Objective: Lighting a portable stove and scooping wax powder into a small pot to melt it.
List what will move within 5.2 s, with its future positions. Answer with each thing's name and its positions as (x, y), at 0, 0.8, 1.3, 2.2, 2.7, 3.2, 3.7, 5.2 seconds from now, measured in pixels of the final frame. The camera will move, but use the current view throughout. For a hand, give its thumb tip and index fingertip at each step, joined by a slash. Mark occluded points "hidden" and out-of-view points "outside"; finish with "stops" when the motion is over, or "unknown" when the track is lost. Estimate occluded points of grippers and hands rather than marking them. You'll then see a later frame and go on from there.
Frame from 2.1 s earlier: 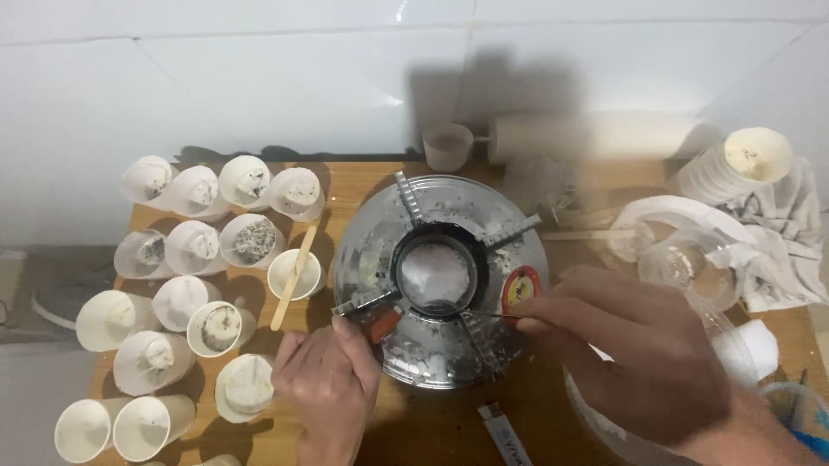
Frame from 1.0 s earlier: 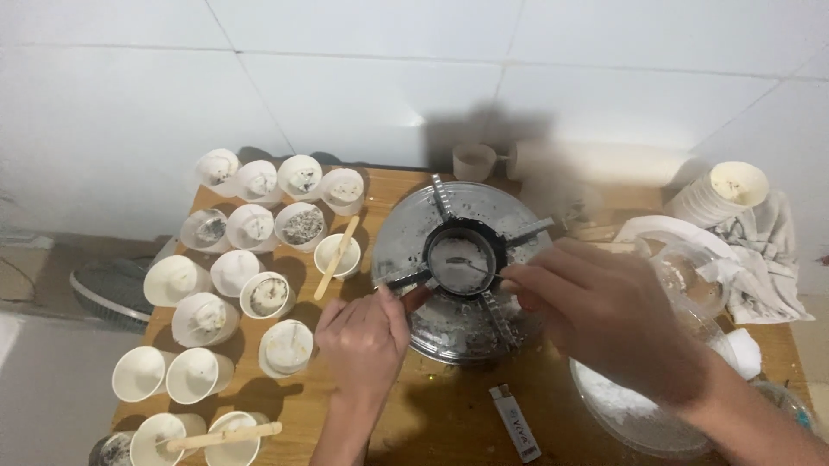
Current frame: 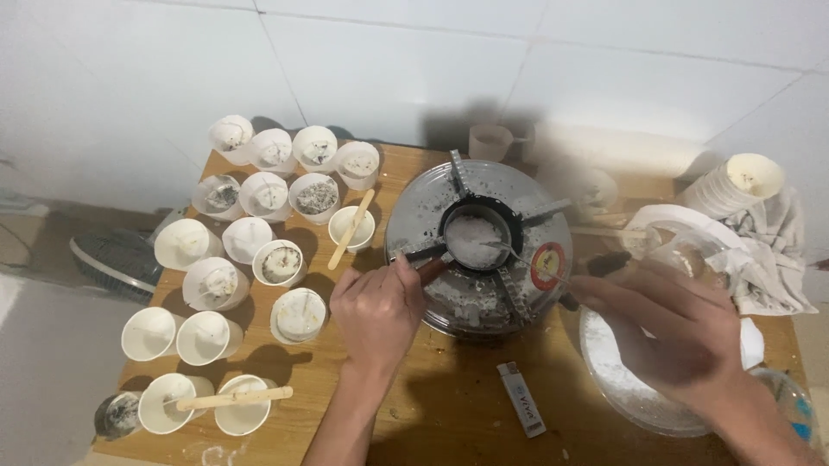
metal spoon: (538, 265) (732, 334) (727, 383) (676, 341) (668, 334) (657, 336) (660, 334) (519, 233)
right hand: (586, 291)/(574, 287) outside/(784, 388) (803, 405)/(772, 428) (728, 352)/(714, 397) (719, 332)/(695, 367) (701, 334)/(680, 359) (719, 336)/(694, 350) (585, 228)/(551, 234)

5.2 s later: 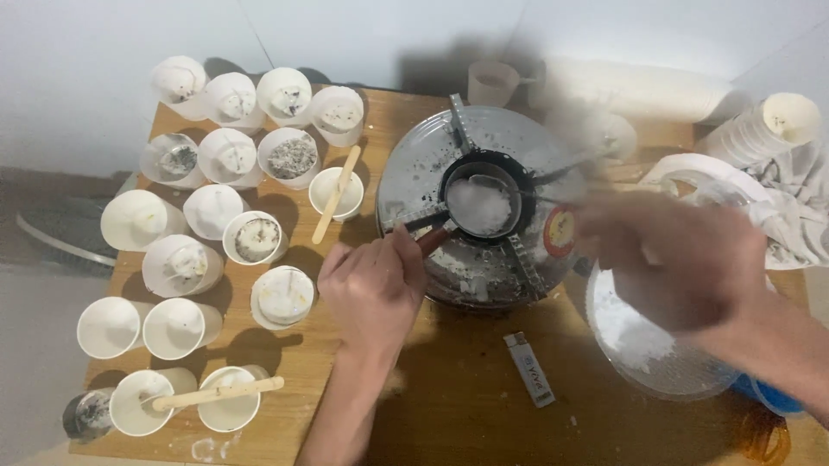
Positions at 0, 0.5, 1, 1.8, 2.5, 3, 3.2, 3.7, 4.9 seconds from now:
metal spoon: (544, 201) (613, 206) (724, 325) (652, 299) (626, 300) (657, 307) (681, 297) (672, 235) (527, 221)
clear plastic bowl of wax powder: (663, 324) (663, 324) (663, 324) (646, 339) (643, 347) stops
right hand: (628, 195)/(583, 201) (715, 206)/(682, 234) (808, 323)/(784, 367) (701, 282)/(677, 266) (670, 274)/(651, 274) (721, 280)/(702, 306) (740, 265)/(737, 304) (735, 199)/(730, 240) (563, 237)/(577, 278)

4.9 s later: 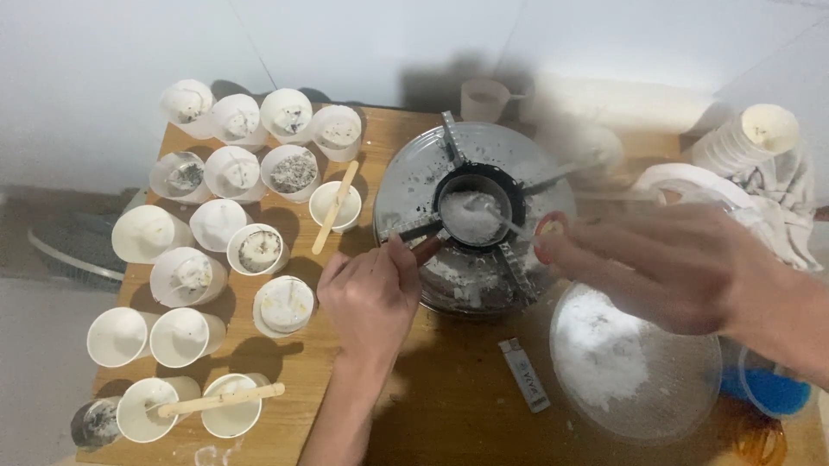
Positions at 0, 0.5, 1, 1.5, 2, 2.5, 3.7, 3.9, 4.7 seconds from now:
metal spoon: (516, 229) (718, 347) (736, 338) (701, 352) (742, 352) (727, 340) (588, 190) (540, 178) (709, 253)
clear plastic bowl of wax powder: (635, 356) (635, 356) (677, 322) (681, 320) (673, 309) stops
right hand: (549, 244)/(565, 283) (780, 382)/(766, 373) (736, 342)/(744, 347) (719, 391)/(715, 383) (757, 384)/(749, 396) (769, 353)/(749, 400) (656, 164)/(634, 191) (596, 166)/(579, 187) (805, 277)/(755, 301)

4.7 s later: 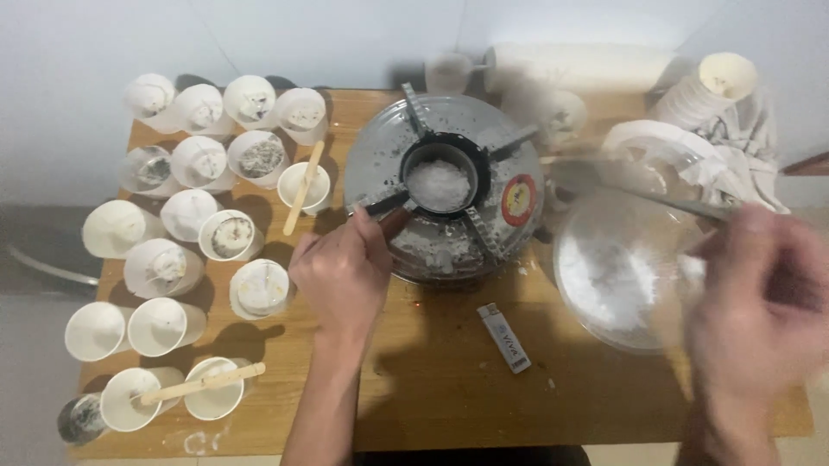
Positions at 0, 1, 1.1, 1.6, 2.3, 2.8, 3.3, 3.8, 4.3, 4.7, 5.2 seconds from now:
metal spoon: (654, 198) (658, 288) stops
white lighter: (505, 338) (505, 338) (505, 338) (505, 338) (505, 338) (505, 338) (505, 338) (474, 311) (449, 302) stops
right hand: (753, 217)/(710, 246) (502, 292)/(541, 261) (498, 284)/(534, 265) (519, 273)/(528, 295) (513, 219)/(510, 257) (486, 176)/(473, 162) (514, 305)/(509, 297) (489, 295)/(503, 309) (533, 251)/(546, 290) (506, 204)/(514, 232) (479, 306)/(492, 307)

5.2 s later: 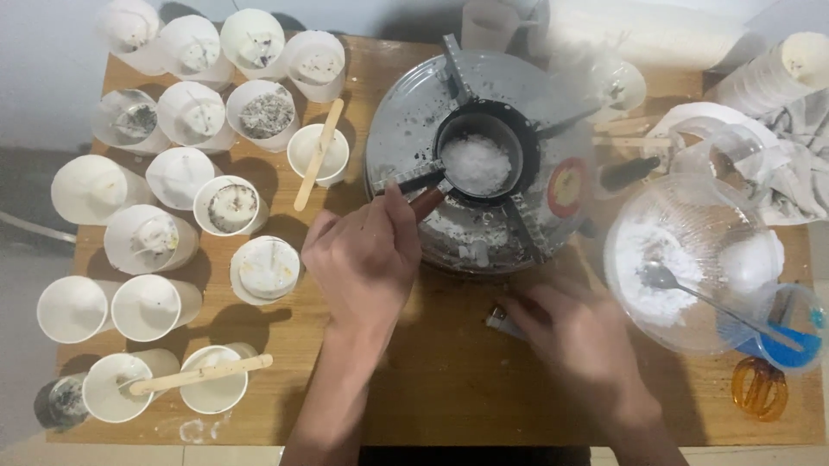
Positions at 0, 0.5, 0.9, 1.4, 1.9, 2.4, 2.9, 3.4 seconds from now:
white lighter: (506, 324) (501, 321) (523, 327) stops
left hand: (388, 185)/(393, 242) (387, 184)/(392, 246) (384, 187)/(391, 241) (386, 185)/(392, 241) (384, 186)/(385, 252) (384, 187)/(385, 245) (383, 187)/(386, 253) (378, 193)/(382, 256)
right hand: (509, 300)/(522, 302) (521, 303)/(528, 300) (490, 135)/(489, 145) (567, 303)/(575, 311) (489, 328)/(541, 255) (500, 352)/(551, 273) (828, 369)/(660, 301) (609, 388)/(594, 337)

